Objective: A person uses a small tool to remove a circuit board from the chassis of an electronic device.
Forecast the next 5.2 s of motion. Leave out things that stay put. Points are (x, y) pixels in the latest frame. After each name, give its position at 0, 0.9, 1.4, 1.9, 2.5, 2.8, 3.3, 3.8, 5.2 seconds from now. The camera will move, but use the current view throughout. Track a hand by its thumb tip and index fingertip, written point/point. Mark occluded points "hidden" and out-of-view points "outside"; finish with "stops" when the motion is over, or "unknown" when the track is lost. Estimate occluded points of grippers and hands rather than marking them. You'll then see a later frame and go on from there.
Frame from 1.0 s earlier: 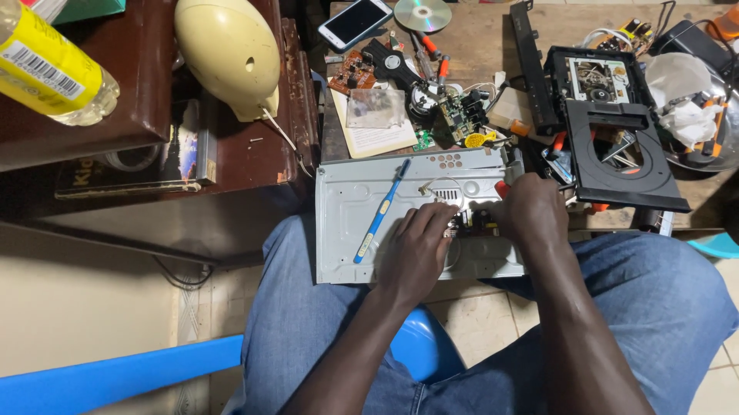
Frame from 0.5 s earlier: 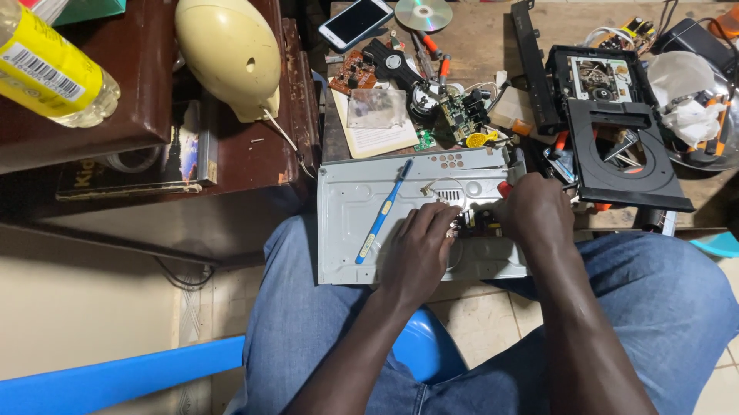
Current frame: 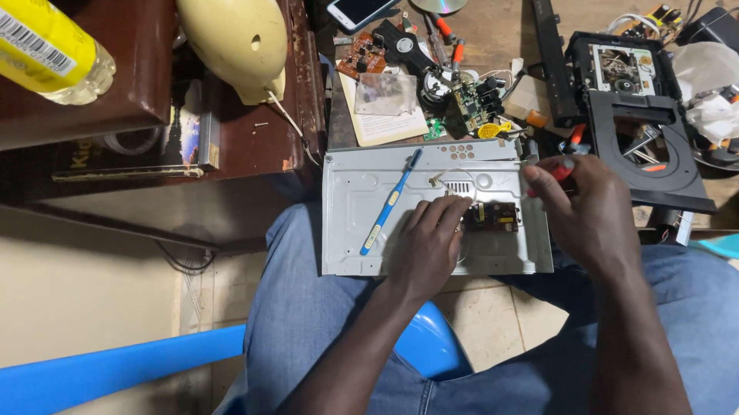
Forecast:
red-handled screwdriver: (554, 174) (543, 181) (539, 186) (532, 190) (531, 189) (549, 160) (523, 191) stops
right hand: (528, 168)/(536, 184) (520, 182)/(534, 174) (533, 192)/(536, 195) (529, 205)/(528, 192) (533, 202)/(522, 188) (529, 170)/(545, 166) (510, 203)/(527, 206) (516, 201)/(523, 207) (507, 204)/(525, 207)

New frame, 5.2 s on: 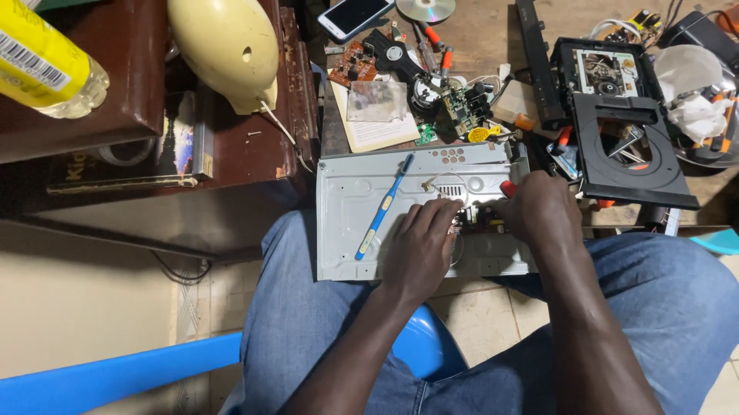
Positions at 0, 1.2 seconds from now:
red-handled screwdriver: (510, 190) (494, 115)
right hand: (497, 206)/(515, 208) (478, 126)/(486, 135)

